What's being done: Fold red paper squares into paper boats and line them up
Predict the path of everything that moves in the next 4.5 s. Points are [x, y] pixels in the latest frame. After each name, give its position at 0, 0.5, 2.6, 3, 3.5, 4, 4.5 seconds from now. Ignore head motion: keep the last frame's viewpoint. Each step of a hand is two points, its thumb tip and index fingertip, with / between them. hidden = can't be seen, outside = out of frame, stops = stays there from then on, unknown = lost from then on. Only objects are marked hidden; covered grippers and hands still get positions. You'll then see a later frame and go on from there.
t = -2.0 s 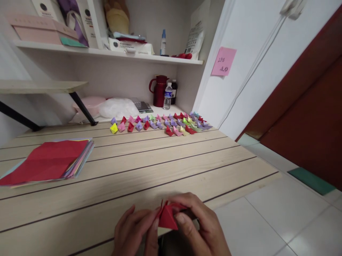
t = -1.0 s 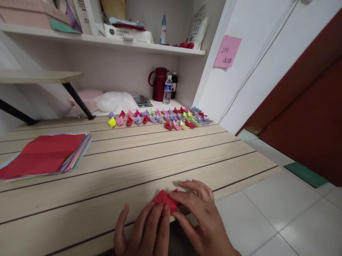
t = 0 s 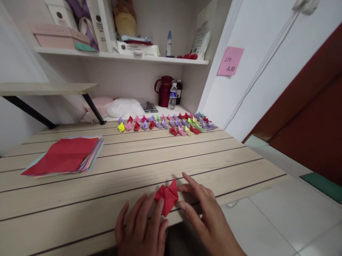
folded red paper: [168, 197] [170, 201] [167, 191] [169, 193] [170, 195] [170, 203] [178, 220]
right hand: [183, 203]/[184, 176] [180, 200]/[177, 178] [176, 192]/[175, 180] [173, 190]/[178, 193] [176, 196]/[178, 200] [183, 199]/[176, 202] [177, 206]/[178, 215]

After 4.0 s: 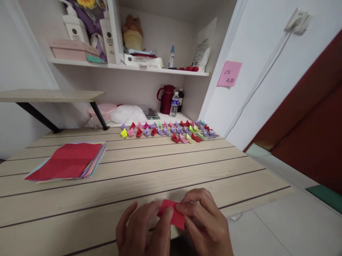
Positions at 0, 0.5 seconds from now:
folded red paper: [173, 213] [182, 232]
left hand: [159, 215]/[169, 208] [165, 231]/[175, 221]
right hand: [186, 210]/[179, 213] [180, 217]/[181, 226]

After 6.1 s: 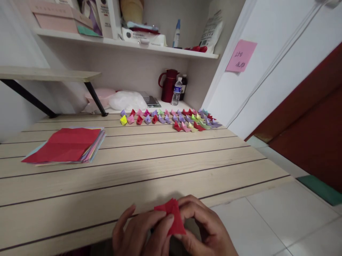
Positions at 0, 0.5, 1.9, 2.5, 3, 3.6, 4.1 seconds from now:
folded red paper: [171, 217] [165, 211] [166, 208] [167, 203] [166, 203] [170, 202] [166, 201]
right hand: [175, 232]/[174, 229] [173, 210]/[174, 204] [177, 220]/[170, 209] [177, 203]/[177, 206] [174, 198]/[175, 196] [181, 203]/[168, 191] [182, 222]/[167, 206]

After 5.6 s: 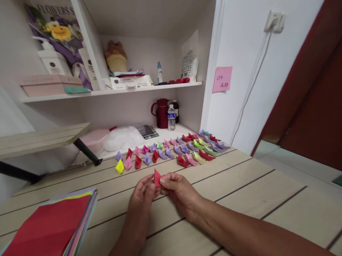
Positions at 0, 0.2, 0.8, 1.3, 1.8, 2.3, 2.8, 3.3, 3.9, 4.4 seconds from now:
folded red paper: [158, 178] [159, 179] [157, 188] [163, 194] [164, 191] [169, 195] [170, 192] [165, 197] [171, 201] [158, 191]
left hand: [155, 180]/[154, 176] [161, 185]/[159, 183] [155, 185]/[155, 196] [160, 190]/[158, 205] [161, 187]/[159, 201] [162, 190]/[168, 193] [160, 192]/[170, 190] [165, 196]/[172, 192] [169, 197]/[171, 192] [156, 190]/[154, 191]
right hand: [159, 181]/[164, 183] [161, 180]/[166, 184] [165, 181]/[160, 172] [163, 190]/[156, 185] [161, 189]/[156, 184] [167, 192]/[168, 190] [175, 190]/[168, 192] [169, 195]/[161, 195] [164, 184]/[163, 174] [159, 196]/[163, 192]

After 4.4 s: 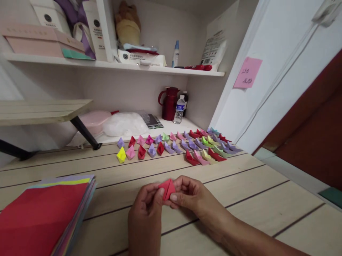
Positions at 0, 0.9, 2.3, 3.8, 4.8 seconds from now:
folded red paper: [167, 189] [170, 187] [168, 195] [173, 182] [167, 185]
left hand: [164, 187]/[160, 187] [174, 194]/[173, 196] [167, 188]/[174, 204] [166, 187]/[169, 201] [164, 186]/[158, 210]
right hand: [171, 197]/[172, 191] [173, 197]/[175, 193] [167, 197]/[174, 212] [176, 181]/[175, 184] [177, 193]/[171, 175]

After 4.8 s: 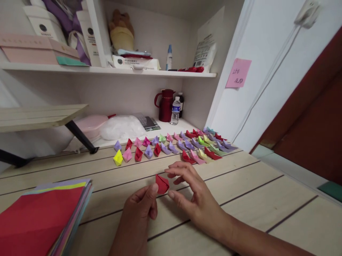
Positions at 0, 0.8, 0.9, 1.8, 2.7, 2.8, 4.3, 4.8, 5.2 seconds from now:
folded red paper: [162, 184] [167, 189] [167, 190] [164, 189] stops
left hand: [159, 186]/[154, 210] [166, 188]/[158, 209] [166, 189]/[158, 209] [161, 187]/[155, 205] [162, 185]/[162, 198] [162, 185]/[164, 192] [160, 184]/[166, 188] [162, 186]/[166, 190] [160, 179]/[166, 186]
right hand: [172, 192]/[166, 174] [177, 193]/[165, 173] [176, 192]/[166, 172] [171, 196]/[166, 171] [168, 195]/[161, 181] [168, 195]/[161, 182] [168, 195]/[160, 178] [168, 195]/[161, 186] [168, 194]/[160, 179]

